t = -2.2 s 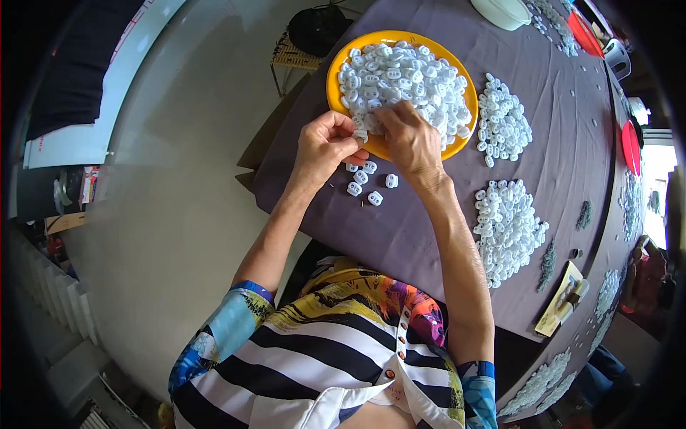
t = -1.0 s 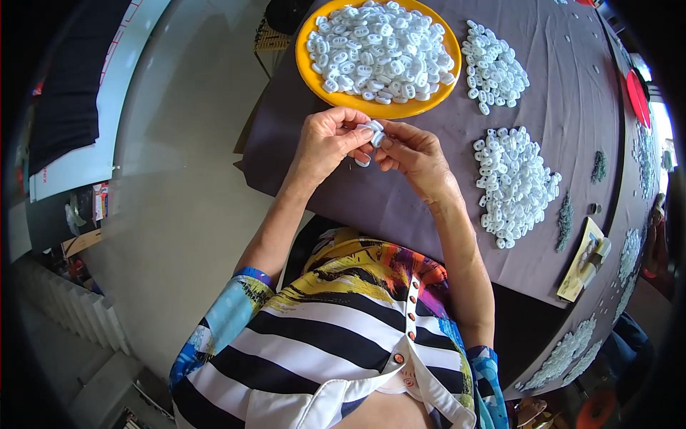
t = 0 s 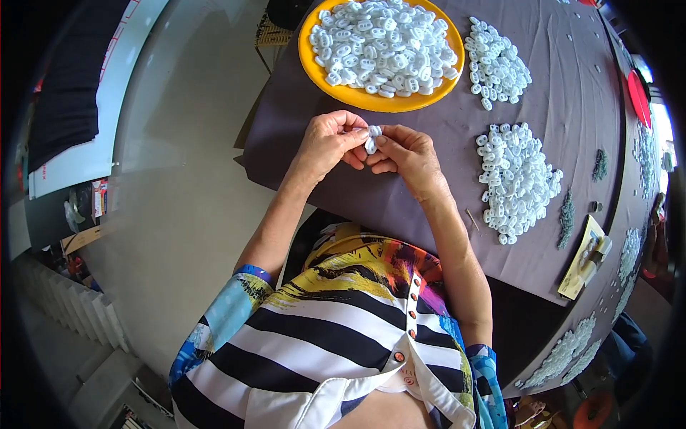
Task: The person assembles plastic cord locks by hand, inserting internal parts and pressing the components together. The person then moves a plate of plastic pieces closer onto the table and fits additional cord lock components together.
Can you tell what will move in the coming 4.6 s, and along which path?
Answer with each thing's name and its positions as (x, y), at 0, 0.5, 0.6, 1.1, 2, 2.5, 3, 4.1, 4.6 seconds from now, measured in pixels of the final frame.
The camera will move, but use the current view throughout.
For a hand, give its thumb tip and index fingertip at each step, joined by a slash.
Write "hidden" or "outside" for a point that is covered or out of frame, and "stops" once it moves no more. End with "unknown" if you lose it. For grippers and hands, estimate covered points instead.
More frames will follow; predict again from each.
white plastic cord lock: (370, 134) (347, 131) (348, 132) hidden hidden hidden hidden hidden hidden
white plastic cord lock: hidden hidden hidden hidden hidden hidden (337, 81) (352, 80) (343, 84)
left hand: (367, 129)/(368, 128) (370, 130)/(371, 125) (373, 130)/(374, 125) (375, 128)/(374, 136) (376, 120)/(371, 133) (368, 129)/(362, 142) (344, 91)/(334, 85) (345, 81)/(340, 77) (336, 75)/(339, 86)
right hand: (376, 137)/(368, 132) (384, 133)/(379, 133) (384, 134)/(379, 134) (383, 143)/(381, 124) (371, 147)/(374, 124) (368, 149)/(371, 131) (387, 143)/(387, 131) (384, 142)/(383, 132) (376, 116)/(380, 89)

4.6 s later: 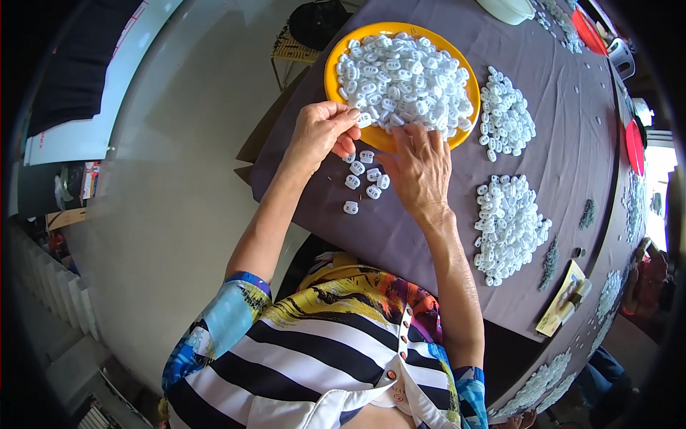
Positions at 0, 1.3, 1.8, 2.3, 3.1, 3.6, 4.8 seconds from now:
white plastic cord lock: (363, 120) (376, 157) (376, 172) (383, 168) hidden hidden hidden
left hand: (359, 110)/(359, 120) (373, 145)/(371, 155) (376, 161)/(372, 173) (386, 162)/(383, 172) (387, 163)/(382, 173) (386, 163)/(383, 173) (380, 148)/(379, 155)
right hand: (389, 156)/(398, 131) (401, 162)/(395, 155) (401, 166)/(396, 157) (396, 169)/(391, 160) (384, 184)/(389, 164) (386, 184)/(390, 163) (420, 134)/(427, 117)

